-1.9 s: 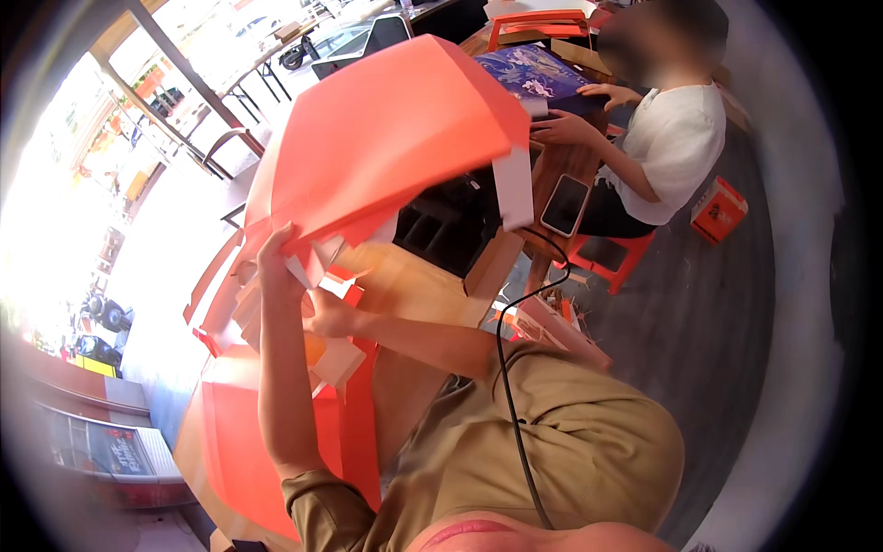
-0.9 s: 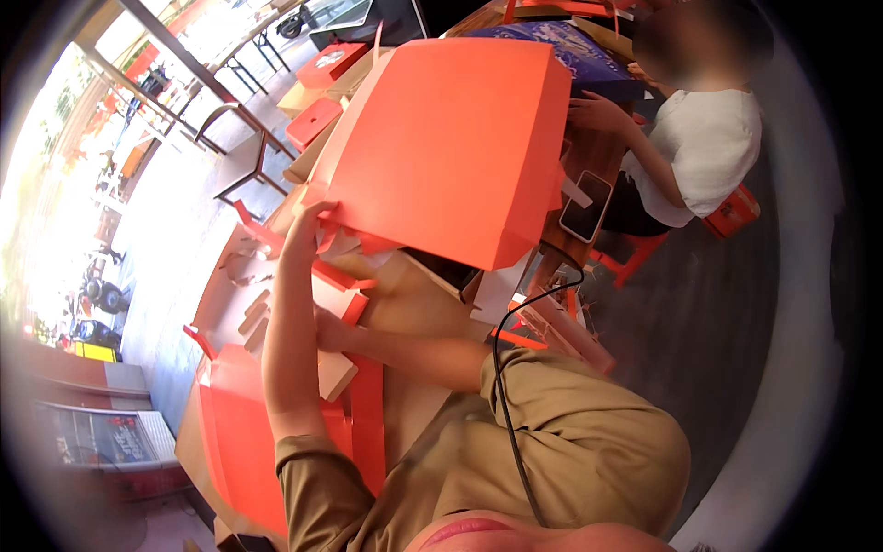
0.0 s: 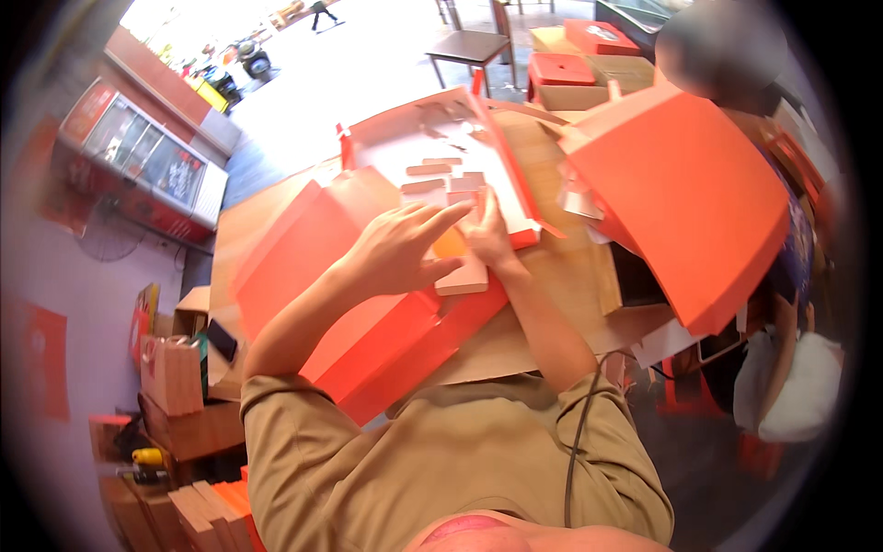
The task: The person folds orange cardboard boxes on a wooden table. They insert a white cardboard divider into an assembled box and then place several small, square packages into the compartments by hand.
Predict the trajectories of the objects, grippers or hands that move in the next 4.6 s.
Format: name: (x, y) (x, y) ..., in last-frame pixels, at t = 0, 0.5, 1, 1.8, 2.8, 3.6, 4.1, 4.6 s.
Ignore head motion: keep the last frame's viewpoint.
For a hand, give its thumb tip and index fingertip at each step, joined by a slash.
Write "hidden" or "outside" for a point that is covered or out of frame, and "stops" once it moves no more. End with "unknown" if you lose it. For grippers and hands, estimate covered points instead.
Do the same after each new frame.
bunch of small flat printed cartons: (453, 237) (453, 235) (451, 197) (443, 202) (441, 182) (430, 208) hidden hidden
large orange box blank with white inside: (345, 297) (345, 297) (297, 297) (189, 287) (221, 225) (236, 85) (486, 151) (508, 191)
left hand: (457, 261)/(468, 203) (276, 374)/(258, 363) (270, 381)/(265, 364) (187, 410)/(177, 387) (103, 241)/(109, 204) (178, 146)/(104, 84) (368, 268)/(412, 258) (330, 200)/(338, 192)
right hand: (453, 214)/(485, 184) (457, 213)/(481, 182) (461, 174)/(480, 136) (448, 191)/(459, 157) (442, 207)/(444, 176) (433, 203)/(447, 152) (641, 116)/(562, 85) (679, 199)/(634, 160)

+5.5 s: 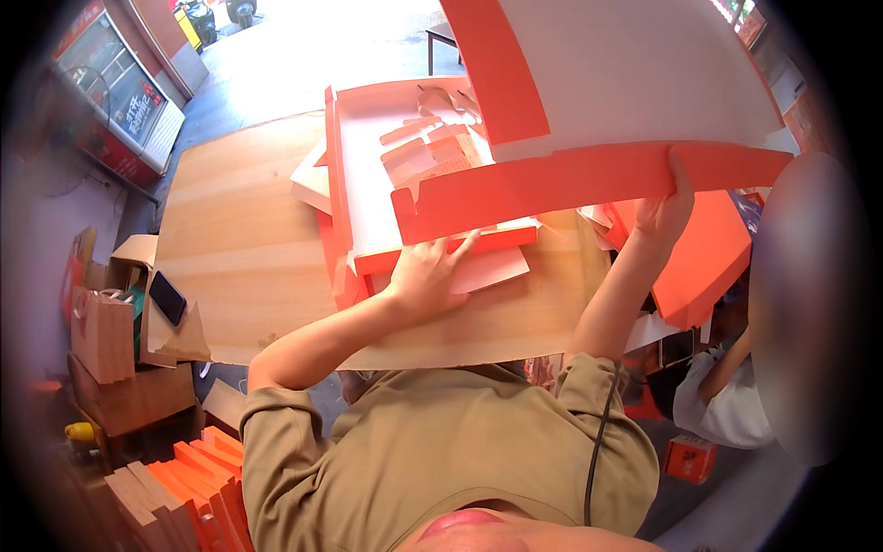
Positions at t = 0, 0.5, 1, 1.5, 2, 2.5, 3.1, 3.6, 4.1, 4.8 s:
bunch of small flat printed cartons: (430, 159) (344, 162) (248, 170) (227, 176) (224, 182) (219, 178) (205, 179) stops
large orange box blank with white inside: (614, 90) (577, 78) (515, 75) (426, 113) (404, 146) (398, 157) (405, 156) (403, 162) (411, 166) (415, 174)
partly folded orange box tray: (407, 166) (336, 163) (248, 166) (227, 176) (226, 173) (224, 170) (213, 171) stops
left hand: (463, 297)/(472, 235) (381, 242)/(369, 206) (264, 244)/(255, 215) (229, 256)/(220, 222) (243, 252)/(229, 217) (226, 251)/(218, 222) (213, 252)/(202, 222) (211, 232)/(203, 208) (295, 223)/(282, 187) (430, 326)/(448, 285)
right hand: (679, 157)/(677, 143) (649, 130)/(645, 114) (587, 117)/(586, 107) (498, 136)/(499, 123) (479, 154)/(471, 154) (493, 161)/(479, 159) (500, 165)/(485, 166) (505, 167)/(493, 165) (491, 167)/(526, 138) (478, 187)/(511, 153)

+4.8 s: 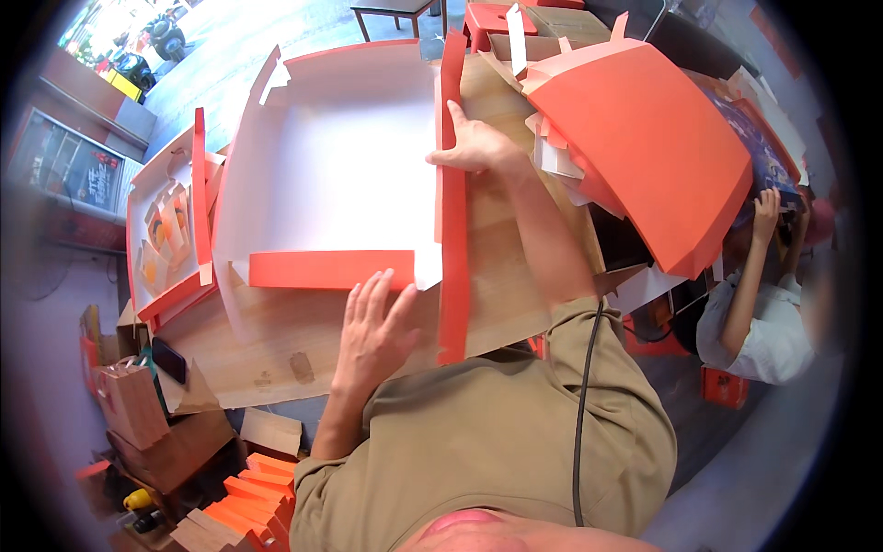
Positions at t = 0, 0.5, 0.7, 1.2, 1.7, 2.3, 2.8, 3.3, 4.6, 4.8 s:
large orange box blank with white inside: (352, 172) (345, 173) (343, 173) (340, 179) (334, 180) (330, 181) (342, 178) (362, 178) stops
left hand: (409, 327)/(413, 284) (419, 329)/(432, 281) (437, 323)/(430, 298) (398, 325)/(394, 310) (395, 297)/(389, 286) (415, 292)/(387, 252) (411, 318)/(399, 281) (352, 313)/(351, 292) (340, 290)/(317, 265) (294, 291)/(274, 268)
right hand: (427, 164)/(458, 114) (417, 145)/(452, 112) (422, 133)/(454, 108) (455, 94)/(498, 82) (463, 88)/(468, 76) (431, 164)/(421, 144) (425, 162)/(439, 152) (417, 178)/(454, 175) (407, 256)/(389, 237) (406, 257)/(393, 238)

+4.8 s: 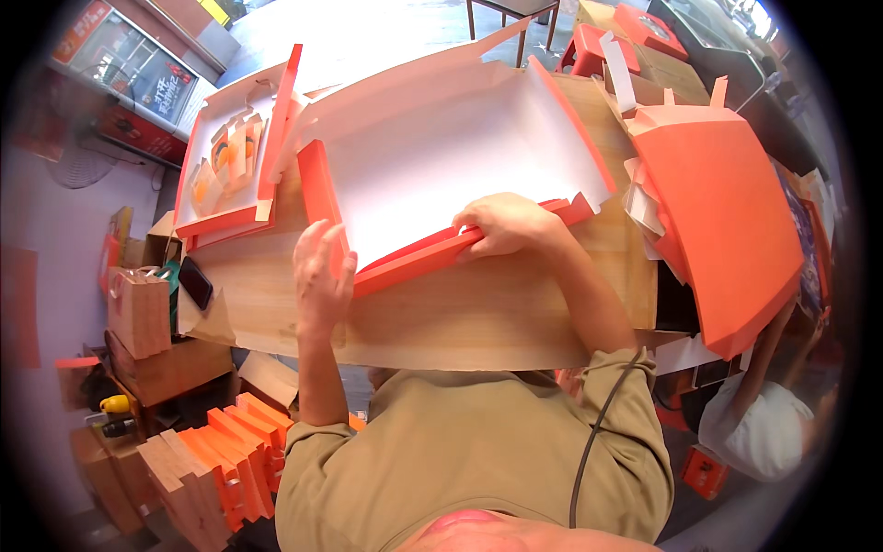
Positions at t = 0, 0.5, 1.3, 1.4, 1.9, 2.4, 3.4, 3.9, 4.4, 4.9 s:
large orange box blank with white inside: (448, 166) (446, 165) (430, 171) (430, 171) (438, 160) (448, 165) (447, 159) (449, 161) (454, 164) (456, 181)
left hand: (353, 253)/(339, 225) (345, 257)/(321, 233) (295, 259)/(280, 217) (289, 261)/(277, 221) (371, 263)/(359, 235) (368, 250)/(370, 224) (320, 79)/(329, 104) (305, 79)/(325, 100) (303, 84)/(323, 105) (315, 87)/(321, 111)
right hand: (472, 254)/(464, 231) (473, 252)/(475, 231) (476, 256)/(469, 233) (475, 256)/(463, 229) (475, 256)/(448, 218) (459, 263)/(434, 236) (452, 265)/(431, 249) (448, 267)/(432, 251) (449, 277)/(433, 261) (442, 298)/(433, 288)

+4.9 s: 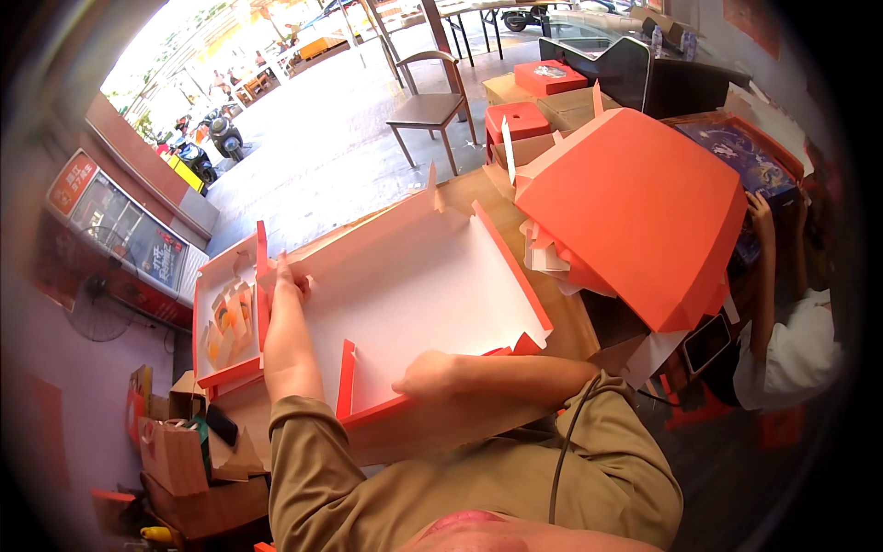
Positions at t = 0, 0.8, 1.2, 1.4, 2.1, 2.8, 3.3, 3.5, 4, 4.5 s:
large orange box blank with white inside: (411, 301) (421, 298) (426, 289) (435, 285) (425, 294) (415, 282) (418, 280) (417, 277) (416, 283) (391, 295)
left hand: (285, 252)/(295, 271) (351, 262)/(348, 243) (425, 230)/(406, 212) (457, 217)/(432, 207) (420, 205)/(401, 179) (392, 225)/(389, 222) (391, 225)/(386, 208) (392, 229)/(388, 213) (394, 240)/(387, 212) (328, 277)/(326, 253)
right hand: (421, 397)/(414, 392) (433, 385)/(411, 375) (432, 383)/(406, 376) (435, 385)/(406, 373) (437, 381)/(406, 371) (428, 368)/(412, 353) (425, 362)/(413, 343) (429, 360)/(413, 340) (434, 344)/(391, 289) (438, 331)/(432, 328)

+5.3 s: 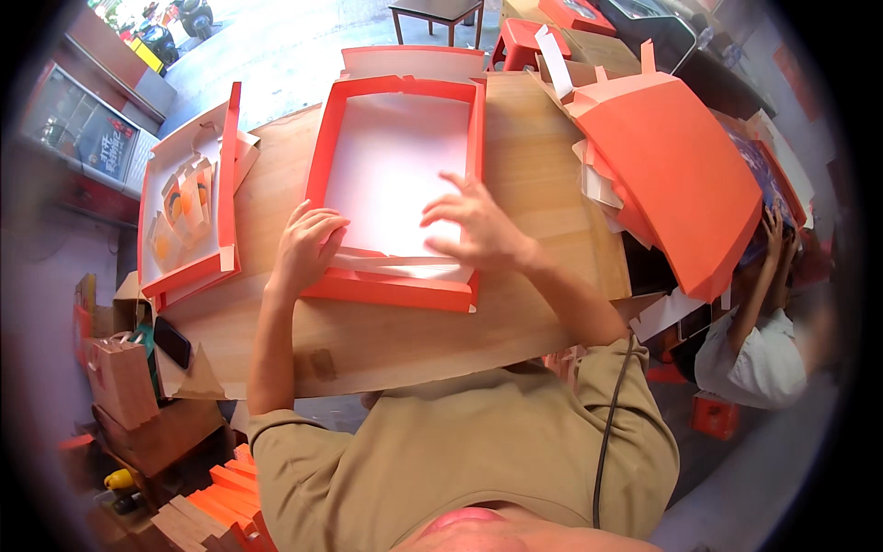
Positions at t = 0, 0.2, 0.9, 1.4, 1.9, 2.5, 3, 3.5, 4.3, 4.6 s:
large orange box blank with white inside: (400, 182) (399, 179) (403, 185) (403, 183) (401, 185) (401, 178) (406, 181) (406, 180) (414, 188) (418, 202)
left hand: (342, 230)/(343, 224) (345, 243)/(346, 236) (336, 249)/(342, 249) (334, 248)/(341, 249) (335, 245)/(335, 242) (345, 253)/(333, 254) (345, 253)/(329, 257) (345, 251)/(337, 251) (366, 280)/(358, 280) (384, 299)/(379, 294)
right hand: (435, 242)/(429, 230) (431, 261)/(416, 251) (451, 241)/(430, 234) (446, 246)/(429, 240) (454, 227)/(429, 210) (440, 250)/(417, 245) (452, 253)/(423, 244) (421, 256)/(380, 251) (438, 278)/(405, 285) (449, 290)/(419, 292)

